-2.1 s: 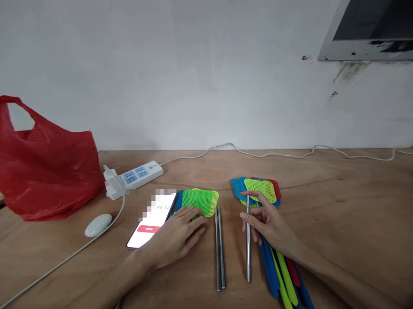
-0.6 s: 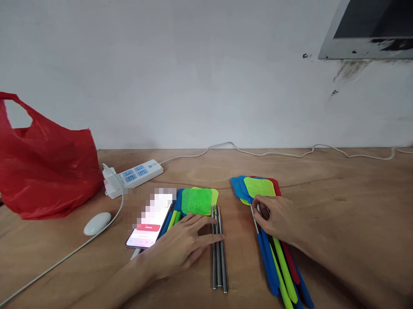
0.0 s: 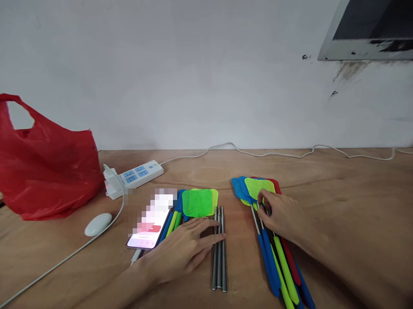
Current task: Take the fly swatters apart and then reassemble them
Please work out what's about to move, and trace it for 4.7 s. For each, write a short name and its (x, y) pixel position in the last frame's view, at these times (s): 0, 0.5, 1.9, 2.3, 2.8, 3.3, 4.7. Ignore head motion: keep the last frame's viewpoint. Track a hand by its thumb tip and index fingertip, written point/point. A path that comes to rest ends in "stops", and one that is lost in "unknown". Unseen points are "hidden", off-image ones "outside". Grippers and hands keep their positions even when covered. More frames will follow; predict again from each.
lime green swatter head: (260, 188) (258, 189) (257, 170) (255, 175) (263, 176) (276, 191) (301, 207)
lime green handle grip: (286, 270) (286, 272) (239, 260) (242, 259) (213, 231) (209, 224) (180, 238)
steel telescopic rod: hidden (271, 230) (248, 211) (249, 209) (237, 205) (235, 216) (224, 230)
left hand: (208, 246)/(230, 239) (210, 247)/(231, 237) (217, 238)/(222, 231) (224, 247)/(230, 253) (217, 227)/(220, 228) (208, 222)/(208, 232) (189, 239)/(186, 245)
right hand: (262, 207)/(260, 205) (265, 208)/(259, 201) (253, 204)/(247, 187) (251, 207)/(247, 185) (249, 212)/(245, 187) (251, 210)/(251, 213) (260, 225)/(261, 227)

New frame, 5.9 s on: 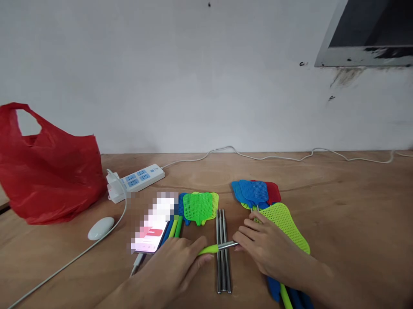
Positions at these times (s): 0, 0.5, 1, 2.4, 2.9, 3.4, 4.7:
lime green swatter head: (286, 225) (279, 188) (243, 183) (216, 231) (203, 230) (215, 237) (206, 206)
lime green handle grip: (206, 251) (185, 229) (180, 241) (182, 247) stops
steel telescopic rod: (227, 245) (250, 258) (286, 253) (263, 251) (281, 241) (275, 245) (277, 240)
left hand: (212, 256)/(207, 263) (192, 228)/(178, 245) (186, 224)/(172, 241) (198, 224)/(199, 236) (193, 208)/(187, 226) (190, 203)/(197, 203) (183, 215)/(203, 206)
right hand: (235, 242)/(238, 250) (274, 217)/(255, 219) (270, 221)/(257, 217) (244, 249)/(256, 273) (246, 222)/(242, 225) (244, 223)/(233, 227) (249, 199)/(239, 211)

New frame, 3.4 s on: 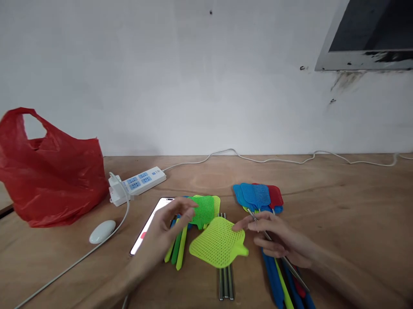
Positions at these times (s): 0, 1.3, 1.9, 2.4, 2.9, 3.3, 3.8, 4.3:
lime green swatter head: (217, 242) (208, 210) stops
steel telescopic rod: (278, 250) (280, 245) (257, 238) (243, 251) (230, 251) (231, 251) stops
blue swatter head: (257, 195) (257, 195) (257, 195) (257, 195) (257, 195) (253, 195) (246, 191) (247, 192)
blue handle grip: hidden hidden hidden hidden (292, 287) (294, 287) (287, 269) (287, 278)
steel telescopic rod: hidden hidden hidden hidden hidden (281, 246) (267, 225) (264, 227)
left hand: (191, 207)/(199, 207) (185, 218)/(205, 209) (195, 223)/(203, 220) (196, 224)/(202, 222) (209, 249)/(228, 243) (204, 262)/(237, 253) (207, 260)/(238, 255) (212, 254)/(229, 253)
right hand: (246, 227)/(235, 231) (251, 203)/(241, 214) (249, 199)/(248, 210) (240, 224)/(237, 200) (258, 214)/(261, 214) (262, 218)/(258, 214) (255, 210)/(256, 209) (255, 207)/(258, 210)

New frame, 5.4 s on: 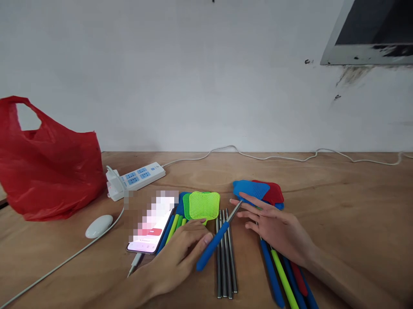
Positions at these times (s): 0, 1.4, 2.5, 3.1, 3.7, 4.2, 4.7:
blue swatter head: (257, 201) (264, 205) (285, 218) (292, 209) (310, 230) (317, 225) (303, 205)
blue handle grip: (212, 246) (202, 237) (209, 239) hidden hidden hidden (175, 241)
steel telescopic rod: (234, 212) (230, 224) (228, 235) (228, 230) (231, 245) (226, 244) (223, 233)
left hand: (215, 237)/(219, 254) (208, 239)/(216, 229) (213, 242)/(212, 247) (200, 237)/(194, 243) (211, 252)/(201, 261) (194, 253)/(184, 261) (183, 245)/(175, 248)
right hand: (258, 210)/(241, 193) (247, 218)/(240, 218) (236, 236)/(242, 236) (254, 224)/(260, 232) (262, 240)/(254, 253) (269, 235)/(264, 246) (266, 227)/(268, 225)

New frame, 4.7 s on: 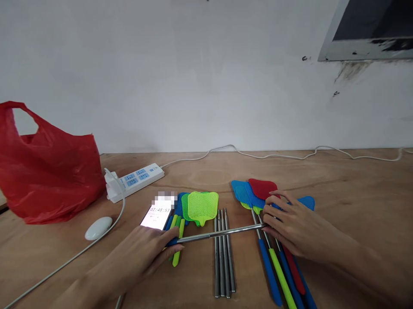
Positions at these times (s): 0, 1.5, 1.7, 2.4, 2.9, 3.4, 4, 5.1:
blue swatter head: (299, 204) (291, 227) (285, 222) (284, 218) (308, 203) (275, 185) (225, 184) (209, 228)
blue handle grip: (172, 242) (202, 254) (201, 251) (208, 250) (168, 240) (185, 241) (186, 247) (189, 250)
steel telescopic rod: (221, 233) (224, 248) (223, 244) (225, 245) (245, 220) (238, 261) (271, 252) (287, 268)
left hand: (181, 246)/(174, 249) (199, 259)/(195, 266) (200, 255)/(198, 261) (209, 258)/(203, 266) (179, 235)/(160, 261) (198, 223)/(180, 238) (191, 225)/(177, 241) (186, 222)/(202, 212)
right hand: (264, 226)/(266, 224) (253, 246)/(250, 253) (249, 241)/(246, 249) (238, 239)/(240, 245) (272, 214)/(259, 217) (260, 222)/(250, 227) (252, 218)/(244, 221) (240, 239)/(248, 263)

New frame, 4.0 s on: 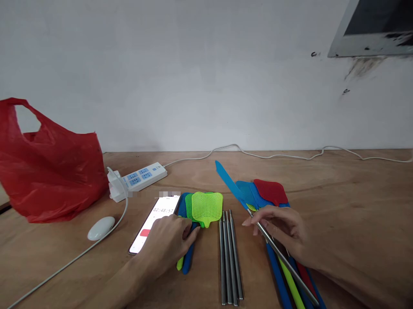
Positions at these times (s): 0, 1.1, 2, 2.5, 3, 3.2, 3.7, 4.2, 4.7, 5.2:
blue swatter head: (231, 185) (215, 231) (212, 214) (220, 236) (222, 215) (223, 213) (204, 200) (196, 206) stops
steel telescopic rod: (283, 258) (300, 276) (293, 255) (294, 263) (293, 263) (294, 264) (293, 256) (295, 254) (271, 246) (264, 246)
left hand: (195, 226)/(181, 242) (191, 223)/(207, 213) (196, 205)/(190, 217) (205, 217)/(203, 227) (210, 227)/(210, 229) (208, 224)/(210, 223) (194, 208)/(195, 207) (181, 211)/(187, 204) (206, 230)/(212, 217) (203, 229)/(210, 218)
right hand: (261, 221)/(252, 223) (249, 243)/(257, 269) (253, 218)/(252, 234) (253, 236)/(240, 244) (254, 230)/(237, 224) (254, 232)/(238, 226) (259, 216)/(247, 211) (263, 203)/(249, 213) (259, 207)/(250, 204) (250, 224)/(255, 230)

